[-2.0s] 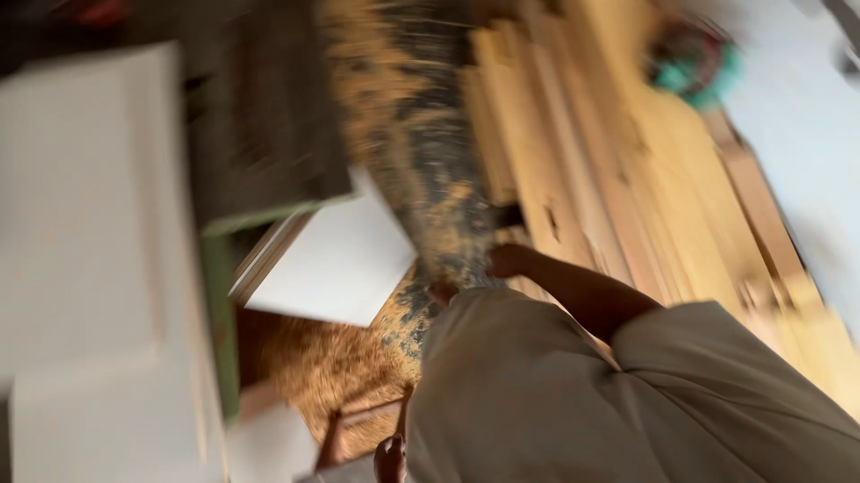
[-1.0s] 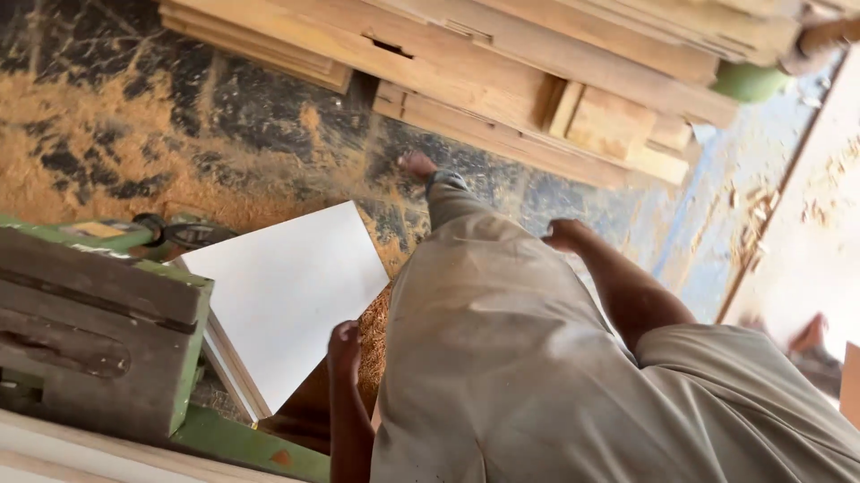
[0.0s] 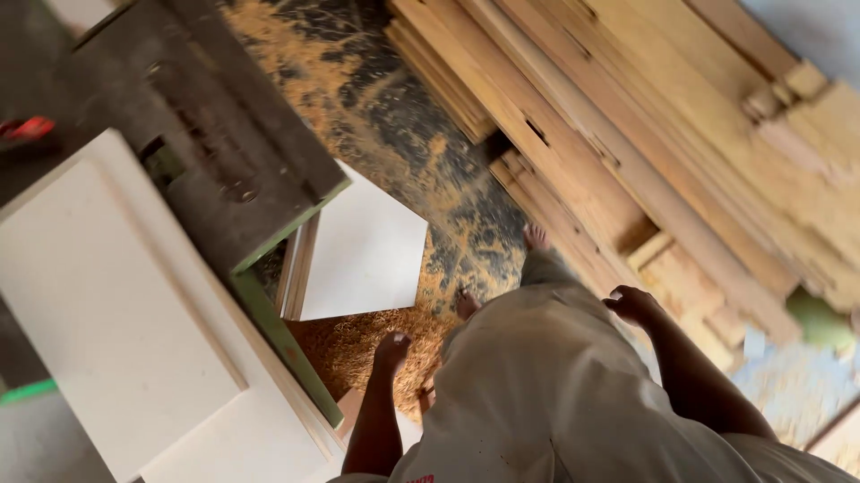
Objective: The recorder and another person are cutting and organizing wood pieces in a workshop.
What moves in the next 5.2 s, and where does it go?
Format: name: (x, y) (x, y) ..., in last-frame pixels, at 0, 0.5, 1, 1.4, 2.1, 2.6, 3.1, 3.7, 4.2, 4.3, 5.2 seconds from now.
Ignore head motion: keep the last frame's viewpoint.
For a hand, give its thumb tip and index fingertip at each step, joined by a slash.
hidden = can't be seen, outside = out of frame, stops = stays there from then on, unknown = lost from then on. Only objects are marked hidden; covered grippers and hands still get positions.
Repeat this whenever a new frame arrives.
left hand: (411, 334)/(405, 337) (408, 360)/(405, 366) (493, 321)/(493, 330) (520, 338)/(521, 349) (528, 379)/(534, 382) (567, 376)/(578, 374) (612, 318)/(619, 315) (646, 276)/(647, 273) (763, 417)/(763, 406) (768, 434)/(767, 423) outside
right hand: (603, 301)/(611, 295) (534, 231)/(538, 220) (512, 142)/(513, 136) (500, 164)/(497, 156) (474, 203)/(449, 182) (448, 246)/(424, 239) (422, 281)/(408, 277) (474, 318)/(457, 320) (581, 460)/(557, 458) (594, 477)/(570, 473) outside

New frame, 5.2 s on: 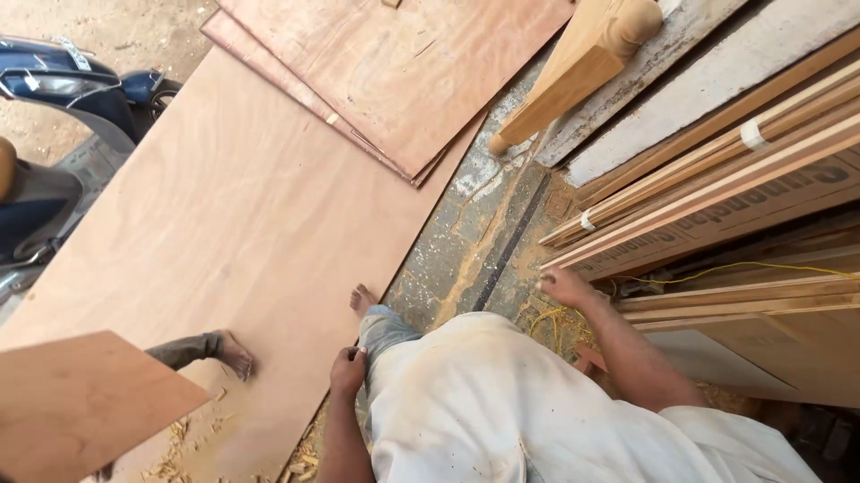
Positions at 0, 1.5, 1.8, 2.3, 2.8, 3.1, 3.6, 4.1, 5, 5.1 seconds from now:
left hand: (363, 350)/(358, 353) (220, 69)/(217, 80) (172, 14)/(170, 23) (138, 6)/(139, 15) (77, 32)/(75, 36) outside/(99, 2) outside outside outside/(71, 3) outside/(71, 2)
right hand: (537, 288)/(544, 281) (417, 62)/(430, 73) (344, 107)/(356, 124) (277, 81)/(296, 100) (182, 187)/(193, 205) (202, 162)/(214, 179) (147, 74)/(172, 96) (154, 100)/(172, 123) (145, 81)/(166, 103) (143, 77)/(165, 98)

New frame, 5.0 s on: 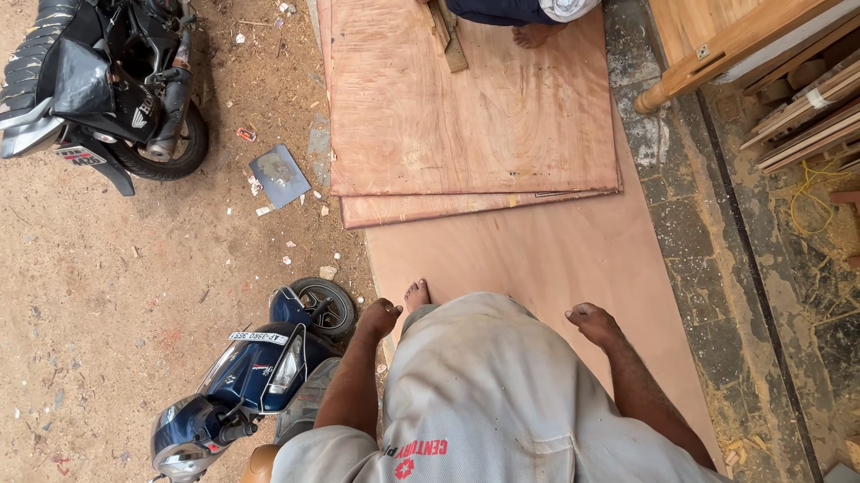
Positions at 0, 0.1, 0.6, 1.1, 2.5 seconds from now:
left hand: (401, 307)/(389, 308) (401, 306)/(390, 307) (401, 308)/(391, 308) (382, 299)/(373, 298) (329, 36)/(322, 50)
right hand: (566, 313)/(575, 313) (565, 312)/(573, 311) (567, 316)/(576, 315) (547, 307)/(557, 306) (455, 3)/(466, 11)

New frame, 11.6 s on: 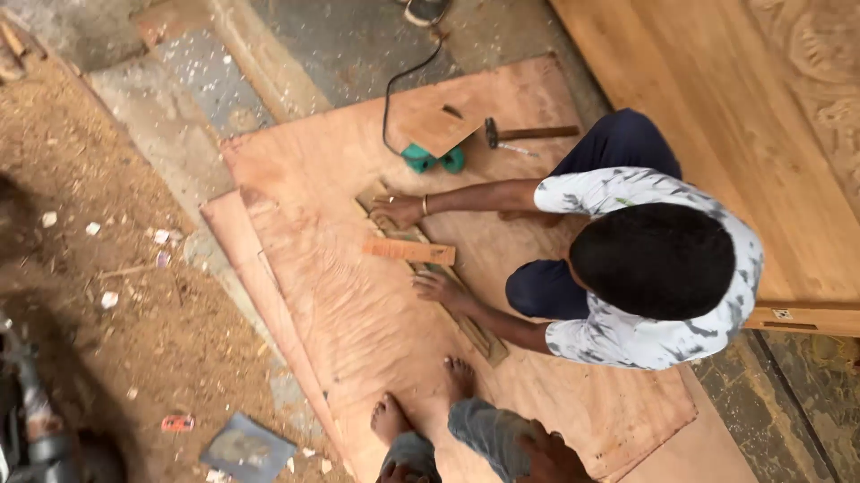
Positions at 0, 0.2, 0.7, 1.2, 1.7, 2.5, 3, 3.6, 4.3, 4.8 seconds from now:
left hand: outside/(407, 469) outside outside outside outside outside outside outside outside outside
right hand: outside/(517, 449) outside/(522, 456) outside/(526, 470) outside/(529, 472) outside outside outside outside outside outside

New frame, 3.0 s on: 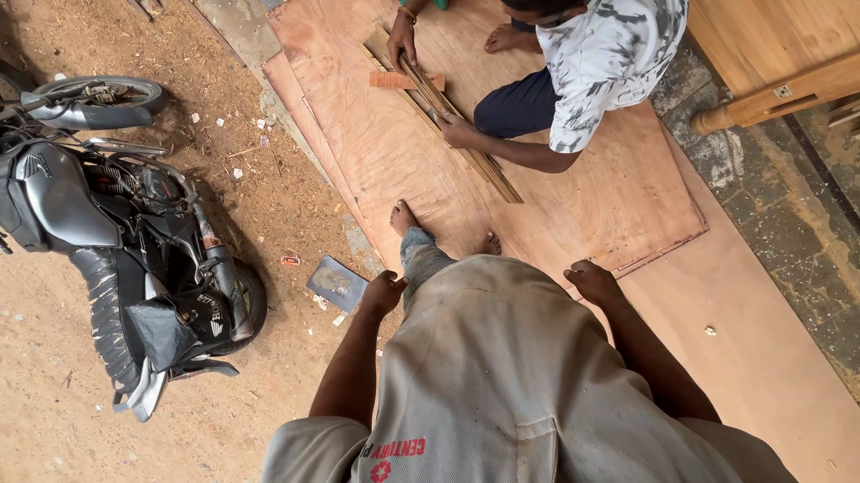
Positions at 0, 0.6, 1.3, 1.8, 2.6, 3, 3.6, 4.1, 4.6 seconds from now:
right hand: (565, 274)/(574, 271) (564, 271)/(574, 267) (558, 273)/(567, 268) (554, 273)/(562, 272) (556, 202)/(549, 237) (507, 245)/(517, 247) (531, 252)/(543, 234) (601, 194)/(559, 217) (760, 171)/(628, 123)

